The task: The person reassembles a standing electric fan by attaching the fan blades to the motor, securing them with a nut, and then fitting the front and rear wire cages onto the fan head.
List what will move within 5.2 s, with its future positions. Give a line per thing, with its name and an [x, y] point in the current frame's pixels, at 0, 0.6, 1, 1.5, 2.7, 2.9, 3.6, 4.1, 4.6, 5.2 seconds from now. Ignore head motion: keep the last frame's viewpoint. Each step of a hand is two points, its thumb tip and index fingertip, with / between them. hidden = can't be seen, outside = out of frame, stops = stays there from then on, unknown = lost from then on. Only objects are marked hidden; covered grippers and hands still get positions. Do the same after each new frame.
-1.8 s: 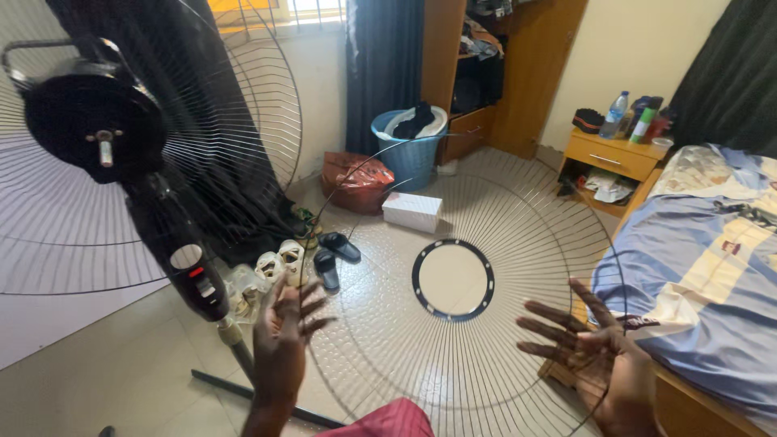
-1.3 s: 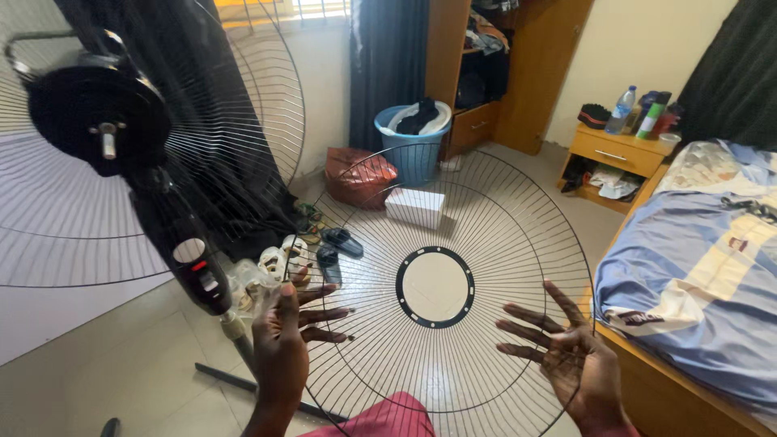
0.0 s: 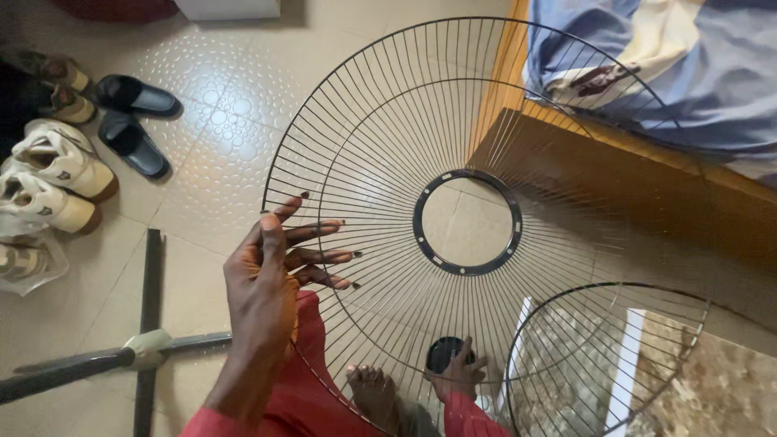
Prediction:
front wire fan cage: [469, 223] [454, 216] [492, 256] [379, 382] outside outside outside outside outside outside
round black centre cap: [449, 356] [446, 347] [490, 268] outside hidden hidden outside hidden outside outside
left hand: [267, 216]/[304, 200] [254, 209]/[286, 201] [202, 278]/[260, 244] outside outside outside outside outside outside outside
right hand: [422, 372]/[473, 339] [422, 346]/[456, 319] [537, 286]/[490, 229] outside/[607, 382] unknown

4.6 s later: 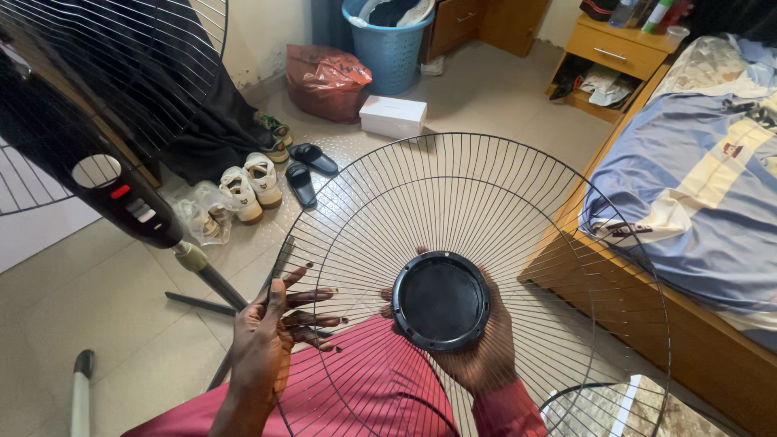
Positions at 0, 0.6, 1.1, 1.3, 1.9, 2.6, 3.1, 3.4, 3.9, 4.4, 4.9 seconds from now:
front wire fan cage: [447, 301] [454, 302] [477, 298] [478, 301] [485, 295] [630, 394] outside outside outside outside outside
round black centre cap: [441, 301] [451, 301] [483, 296] [484, 298] [495, 293] [633, 388] outside outside outside outside outside
left hand: [274, 282]/[305, 270] [280, 274]/[311, 264] [312, 262]/[333, 250] [335, 280]/[331, 245] [341, 275]/[332, 235] [487, 335]/[477, 304] outside/[672, 424] outside outside outside outside
right hand: [484, 267]/[418, 253] [492, 265]/[426, 256] [518, 272]/[480, 262] [530, 270]/[490, 270] [546, 282]/[509, 278] [733, 411]/[633, 379] outside outside outside outside outside

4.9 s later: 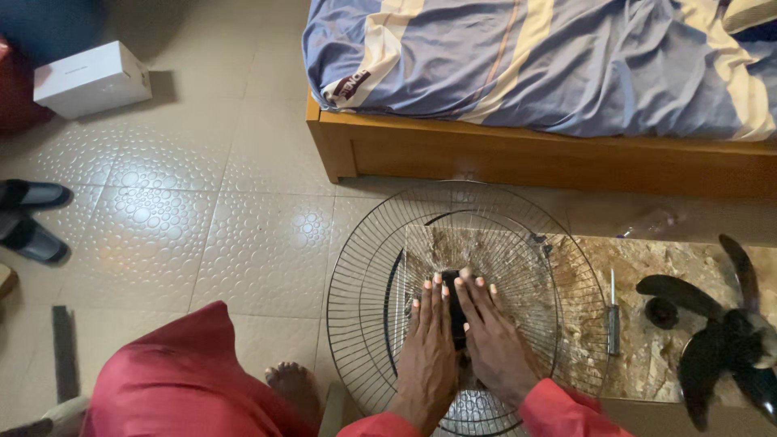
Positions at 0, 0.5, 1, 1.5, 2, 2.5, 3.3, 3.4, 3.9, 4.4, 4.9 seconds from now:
round black centre cap: [453, 306] [459, 307] [465, 316] [463, 319] [498, 330] [498, 330] [498, 330] [498, 330] hidden hidden hidden
black five-blade fan propeller: [736, 336] [736, 336] [736, 336] [736, 336] [736, 336] [758, 332] outside outside hidden hidden hidden
left hand: [458, 342]/[444, 293] [459, 345]/[453, 289] [466, 352]/[449, 297] [468, 355]/[440, 294] [474, 342]/[460, 287] [521, 347]/[512, 297] [532, 303]/[509, 252] [534, 289]/[499, 229] unknown
right hand: [467, 326]/[464, 282] [464, 334]/[467, 285] [465, 333]/[466, 290] [460, 333]/[468, 288] [597, 289]/[600, 274] [709, 339]/[763, 302] outside [748, 182]/outside unknown

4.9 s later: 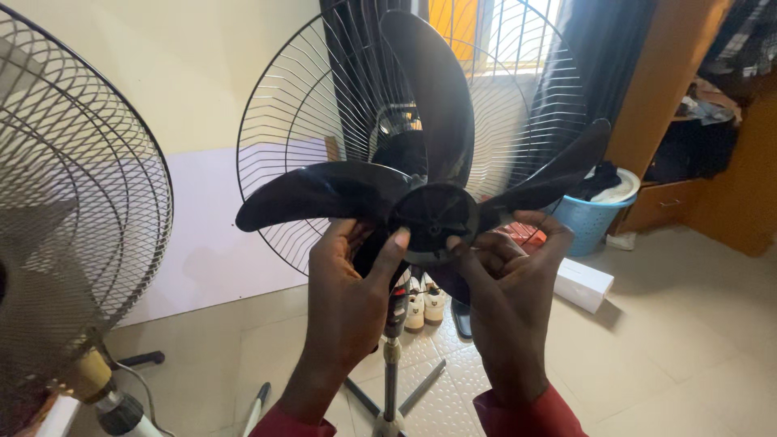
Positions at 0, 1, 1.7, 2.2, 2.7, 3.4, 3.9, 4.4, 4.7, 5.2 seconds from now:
black five-blade fan propeller: [433, 223] [507, 235] [437, 200] [434, 186] [440, 187] [432, 184] [434, 178] [435, 175] [440, 180] [441, 185]
left hand: [408, 232]/[397, 236] [437, 196]/[352, 152] [419, 205]/[385, 167] [418, 205]/[379, 153] [414, 205]/[377, 159] [406, 203]/[382, 176] [407, 195]/[385, 170] [407, 191]/[384, 165] [418, 191]/[386, 158] [424, 192]/[369, 145]
right hand: [456, 240]/[515, 213] [523, 258]/[490, 262] [454, 230]/[442, 211] [448, 210]/[443, 191] [446, 211]/[448, 187] [442, 210]/[444, 189] [445, 205]/[451, 185] [449, 199]/[449, 179] [449, 195]/[439, 189] [441, 197]/[434, 186]

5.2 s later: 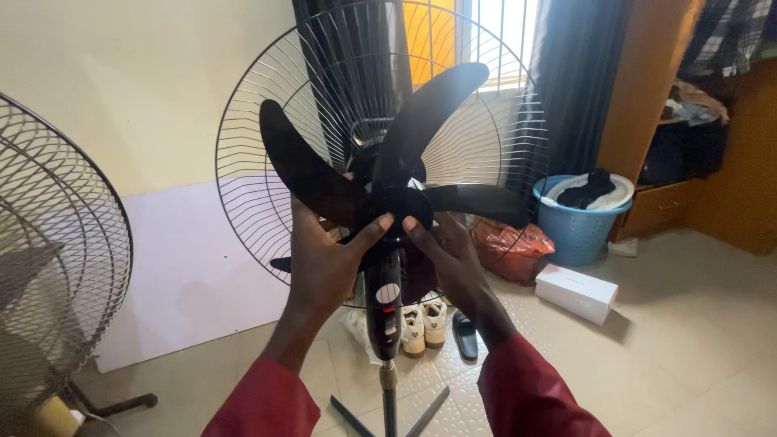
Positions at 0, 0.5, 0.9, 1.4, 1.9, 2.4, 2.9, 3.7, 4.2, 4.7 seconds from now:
black five-blade fan propeller: [396, 215] [401, 205] [399, 198] [379, 196] [383, 134] [399, 128] [469, 119] [427, 90] [430, 57] [430, 57]
left hand: [388, 220]/[333, 178] [391, 206]/[327, 178] [388, 206]/[304, 181] [372, 205]/[292, 173] [379, 218]/[343, 192] [361, 173]/[274, 185] [404, 80]/[400, 113] [403, 164]/[417, 141] [402, 156]/[414, 138] outside/[336, 29]
right hand: [409, 222]/[405, 211] [412, 218]/[448, 217] [411, 204]/[455, 144] [394, 209]/[406, 180] [420, 194]/[421, 164] [427, 231]/[439, 164] [470, 214]/[524, 205] [436, 234]/[488, 182] [519, 345]/[502, 349] [473, 203]/[548, 120]

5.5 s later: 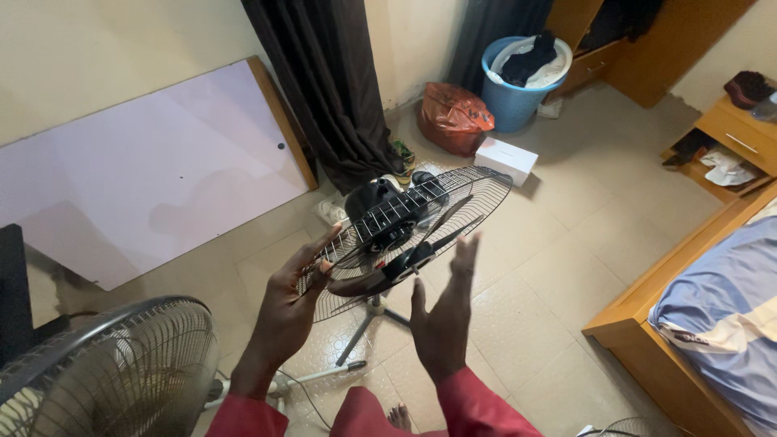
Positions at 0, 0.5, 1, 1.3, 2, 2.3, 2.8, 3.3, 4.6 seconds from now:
black five-blade fan propeller: [407, 261] [407, 261] [407, 261] [412, 265] [381, 249] [377, 246] [363, 207] [365, 222] [375, 284]
left hand: [334, 264]/[337, 226] [324, 249]/[329, 230] [330, 245]/[335, 221] [326, 252]/[331, 228] [281, 228]/[281, 219] [260, 257]/[255, 241] [243, 258]/[240, 230] [244, 256]/[243, 229] [453, 340]/[443, 322]
right hand: [418, 281]/[455, 235] [474, 281]/[473, 271] [426, 285]/[451, 238] [426, 278]/[451, 240] [409, 250]/[414, 221] [407, 251]/[411, 221] [380, 284]/[377, 268] [379, 263]/[381, 222] [492, 370]/[504, 342]

